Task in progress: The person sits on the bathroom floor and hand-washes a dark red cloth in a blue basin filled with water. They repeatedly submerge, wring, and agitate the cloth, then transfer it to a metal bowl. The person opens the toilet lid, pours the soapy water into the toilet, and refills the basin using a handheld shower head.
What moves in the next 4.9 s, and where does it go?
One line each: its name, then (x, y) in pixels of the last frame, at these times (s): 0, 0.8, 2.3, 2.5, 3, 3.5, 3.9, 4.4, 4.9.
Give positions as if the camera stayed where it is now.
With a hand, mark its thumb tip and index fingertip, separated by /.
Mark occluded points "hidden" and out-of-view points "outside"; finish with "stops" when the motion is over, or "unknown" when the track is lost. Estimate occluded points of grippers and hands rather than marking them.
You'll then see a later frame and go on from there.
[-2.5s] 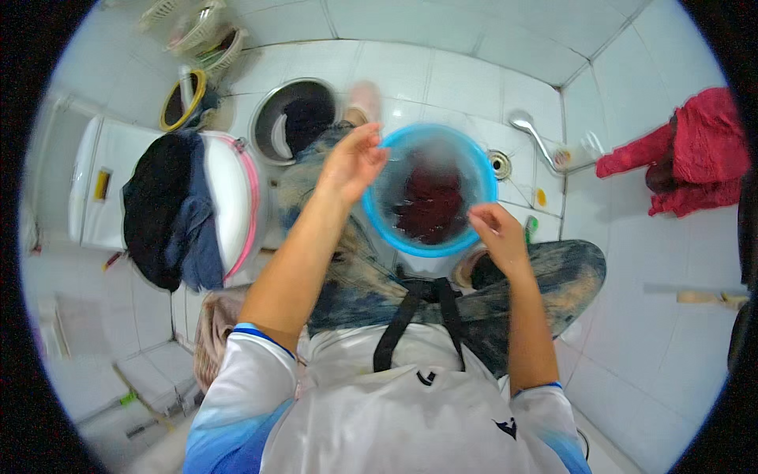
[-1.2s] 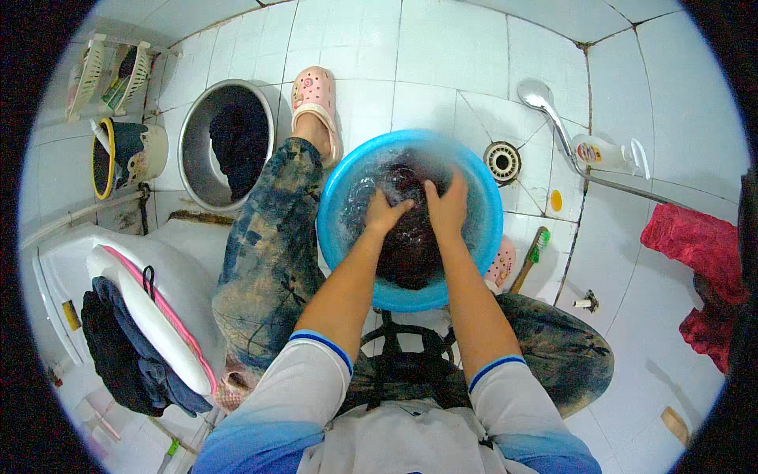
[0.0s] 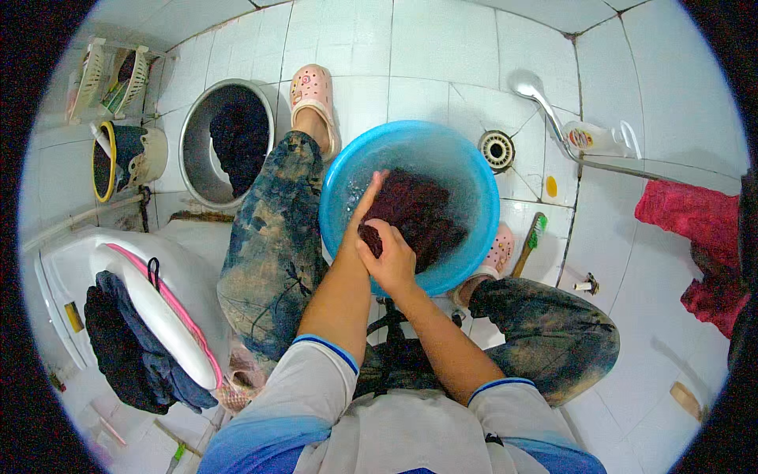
dark red cloth: (410, 218) (403, 217) (422, 228) (417, 227) (419, 216) (412, 212) (419, 222) (407, 243) (391, 228)
left hand: (376, 175)/(398, 177) (375, 181)/(350, 172) (395, 178)/(391, 182) (385, 174)/(378, 175) (392, 215)/(387, 206) (403, 220)/(400, 220) (360, 201)/(385, 206) (377, 196)/(405, 195) (382, 193)/(409, 194)
right hand: (363, 244)/(372, 223) (420, 199)/(449, 175) (469, 198)/(477, 199) (478, 211)/(474, 206) (445, 242)/(457, 230) (441, 228)/(443, 213) (452, 261)/(459, 231) (420, 306)/(420, 268) (390, 262)/(405, 236)

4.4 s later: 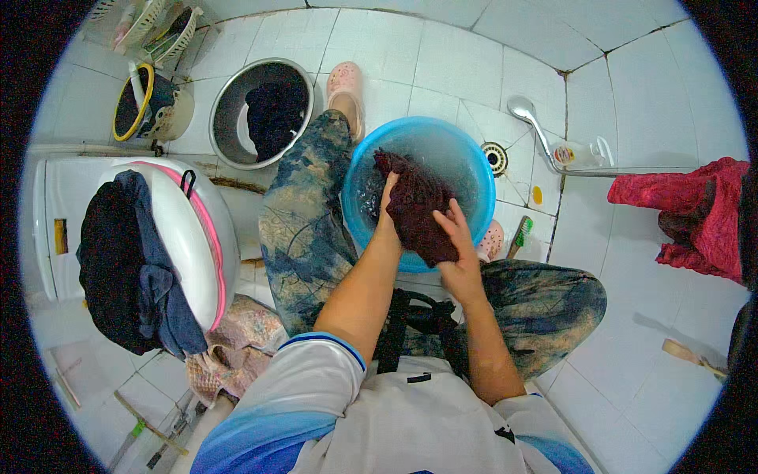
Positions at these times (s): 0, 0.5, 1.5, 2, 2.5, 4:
dark red cloth: (418, 210) (401, 202) (414, 210) (404, 215) (416, 211) (412, 227)
left hand: (397, 168)/(421, 168) (397, 171)/(420, 174) (455, 247)/(443, 238) (410, 198)/(425, 195) (420, 197)/(420, 194) (420, 191)/(420, 193)
right hand: (432, 255)/(436, 216) (402, 223)/(417, 203) (441, 205)/(449, 191) (399, 226)/(411, 214) (428, 209)/(433, 207) (424, 186)/(439, 187)

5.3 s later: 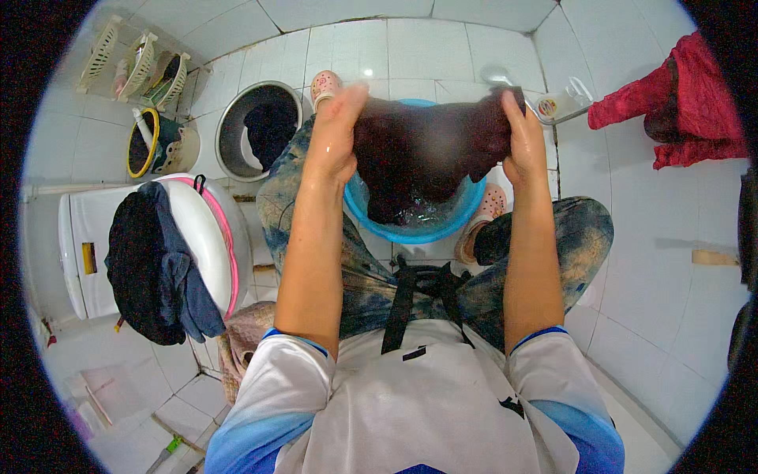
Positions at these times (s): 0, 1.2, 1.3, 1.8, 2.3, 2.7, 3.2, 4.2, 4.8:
dark red cloth: (424, 148) (405, 181) (405, 186) (407, 196) (411, 182) (406, 179) (383, 178) (410, 179) (400, 185)
left hand: (361, 86)/(377, 96) (402, 197)/(398, 196) (399, 186)/(397, 186) (409, 162)/(400, 141) (380, 165)/(375, 166) (376, 178)/(415, 167) (384, 164)/(402, 167) (411, 186)/(416, 187) (402, 221)/(399, 220)
right hand: (509, 93)/(493, 96) (424, 203)/(427, 202) (433, 185)/(439, 180) (431, 186)/(457, 175) (443, 175)/(444, 166) (433, 178)/(434, 164) (399, 178)/(406, 172) (438, 173)/(448, 174) (400, 157)/(423, 150)

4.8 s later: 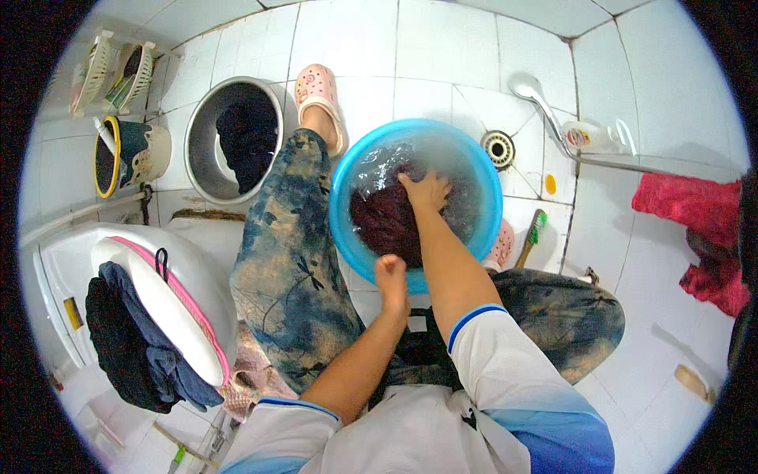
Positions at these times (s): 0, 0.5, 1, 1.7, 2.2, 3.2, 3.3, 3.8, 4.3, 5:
dark red cloth: (400, 211) (405, 215) (413, 242) (400, 222) (383, 224) (412, 224) (405, 243) (399, 228) (379, 229) (419, 227)
left hand: (401, 261)/(397, 258) (401, 247)/(433, 253) (376, 220)/(422, 202) (405, 204)/(422, 200) (401, 207)/(414, 217) (377, 221)/(427, 209) (367, 216)/(419, 201) (401, 207)/(419, 207) (389, 216)/(407, 208) (387, 224)/(423, 215)
right hand: (402, 178)/(430, 169) (449, 207)/(458, 189) (462, 277)/(465, 244) (439, 232)/(450, 222) (401, 253)/(410, 249) (449, 246)/(453, 221) (435, 276)/(437, 244) (430, 232)/(439, 215) (412, 241)/(419, 233) (442, 188)/(446, 172)

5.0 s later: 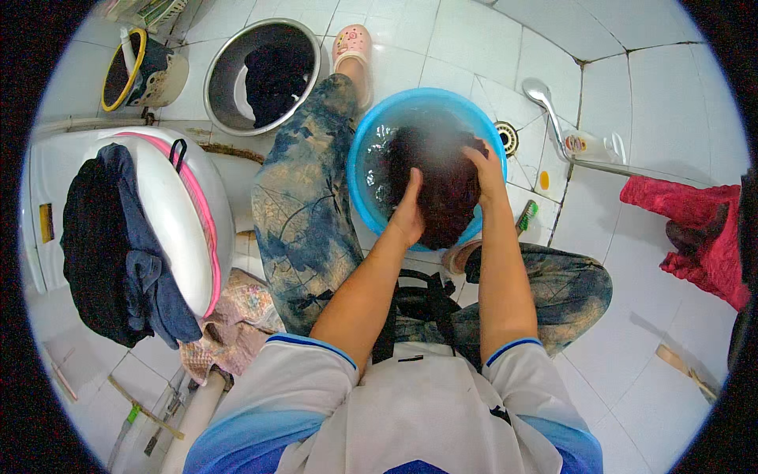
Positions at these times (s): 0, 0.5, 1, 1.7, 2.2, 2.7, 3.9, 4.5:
dark red cloth: (436, 181) (426, 191) (416, 190) (423, 187) (431, 209) (446, 198) (433, 189) (422, 185)
left hand: (410, 170)/(437, 174) (417, 178)/(425, 179) (414, 166)/(428, 172) (406, 159)/(425, 161) (440, 188)/(426, 194) (418, 208)/(403, 196) (418, 213)/(409, 211) (446, 245)/(442, 234)
right hand: (464, 148)/(467, 139) (456, 159)/(464, 154) (429, 187)/(435, 187) (463, 193)/(469, 186) (471, 199)/(472, 189) (505, 187)/(501, 178) (464, 193)/(466, 193) (454, 187)/(448, 179)

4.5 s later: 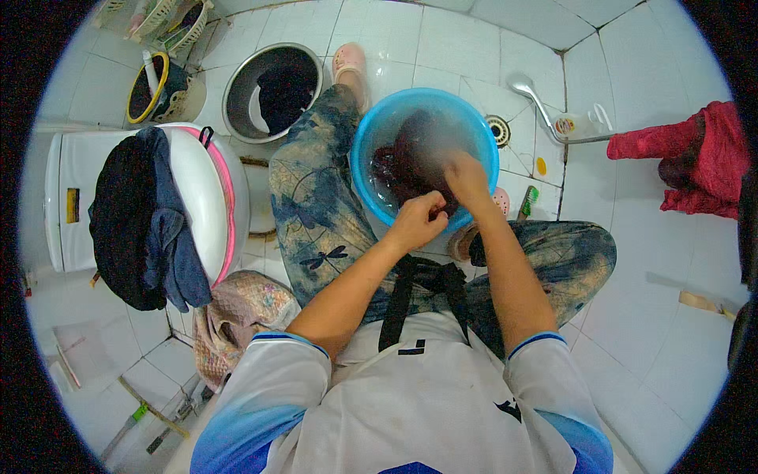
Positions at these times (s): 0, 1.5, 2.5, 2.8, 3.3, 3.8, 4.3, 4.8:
dark red cloth: (417, 164) (485, 136) (442, 137) (415, 149) (430, 171) (449, 187) (438, 190) (433, 222)
left hand: (444, 215)/(440, 206) (429, 56)/(455, 61) (359, 76)/(375, 70) (407, 102)/(417, 90) (434, 146)/(438, 139) (413, 159)/(407, 148) (479, 118)/(462, 122) (511, 121)/(475, 117)
right hand: (446, 164)/(440, 157) (548, 96)/(541, 94) (524, 127)/(515, 123) (454, 203)/(459, 199) (432, 166)/(444, 147) (523, 169)/(518, 168) (473, 176)/(495, 135) (451, 125)/(471, 115)

